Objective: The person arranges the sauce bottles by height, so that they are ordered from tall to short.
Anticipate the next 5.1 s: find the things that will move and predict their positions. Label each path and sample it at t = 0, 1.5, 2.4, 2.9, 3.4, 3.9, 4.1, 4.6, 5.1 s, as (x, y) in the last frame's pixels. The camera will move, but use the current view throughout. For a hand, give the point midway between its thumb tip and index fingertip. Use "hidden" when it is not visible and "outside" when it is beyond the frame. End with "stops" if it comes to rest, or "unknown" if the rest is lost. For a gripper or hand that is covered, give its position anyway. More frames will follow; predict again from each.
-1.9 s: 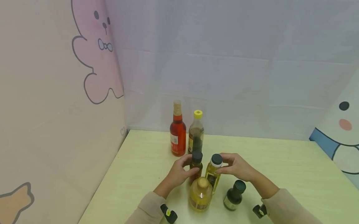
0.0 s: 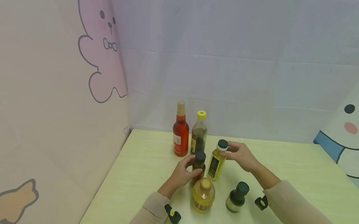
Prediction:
slim yellow oil bottle with black label: (217, 161) (215, 146) (214, 141) stops
right hand: (219, 150) (217, 134) (215, 129) (214, 129) (213, 128) (213, 129) (213, 129) (214, 129) (217, 130)

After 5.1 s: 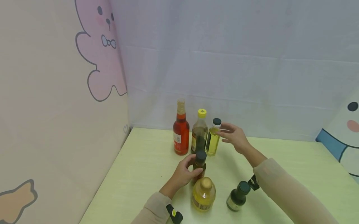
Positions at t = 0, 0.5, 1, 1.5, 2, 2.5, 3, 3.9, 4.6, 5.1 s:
right hand: (218, 129) (223, 131) (226, 136) (228, 142) (232, 151) (234, 157) (237, 167) (243, 184) (243, 189) (241, 189)

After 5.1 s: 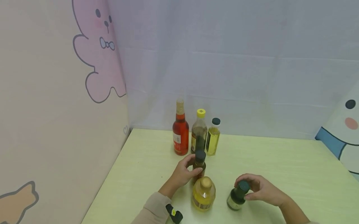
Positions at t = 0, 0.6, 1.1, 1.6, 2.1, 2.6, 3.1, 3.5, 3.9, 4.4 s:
small black-capped bottle with red label: (199, 166) (199, 166) (199, 166) (199, 167) (199, 167) (199, 167) (205, 163) (206, 158) (207, 155) (210, 150)
left hand: (201, 162) (200, 163) (201, 163) (200, 163) (200, 163) (200, 161) (207, 157) (208, 151) (211, 147) (214, 142)

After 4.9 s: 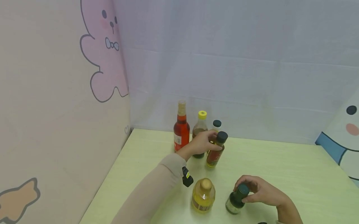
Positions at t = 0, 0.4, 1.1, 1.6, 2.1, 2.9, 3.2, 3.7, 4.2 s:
small black-capped bottle with red label: (216, 151) (219, 149) (225, 146) stops
left hand: (220, 143) (224, 141) (229, 139) (233, 137) (234, 139) (231, 138) stops

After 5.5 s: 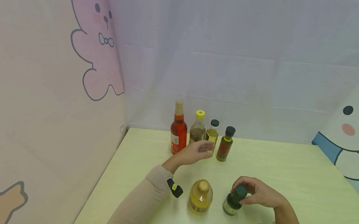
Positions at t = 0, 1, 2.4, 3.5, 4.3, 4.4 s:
round yellow bottle with gold cap: (201, 197) (201, 197) (201, 196) (201, 196) (204, 190) (205, 188)
left hand: (212, 150) (206, 172) (201, 192) (200, 191) (204, 184) (204, 182)

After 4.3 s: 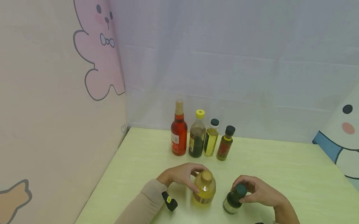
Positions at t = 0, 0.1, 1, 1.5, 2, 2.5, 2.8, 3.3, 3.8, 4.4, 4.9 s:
round yellow bottle with gold cap: (204, 188) (205, 186) (212, 175) (217, 171) (224, 167) (231, 164) (235, 162) (239, 161) (242, 159) stops
left hand: (204, 182) (204, 181) (212, 169) (218, 165) (225, 161) (234, 160) (237, 157) (242, 156) (244, 154) stops

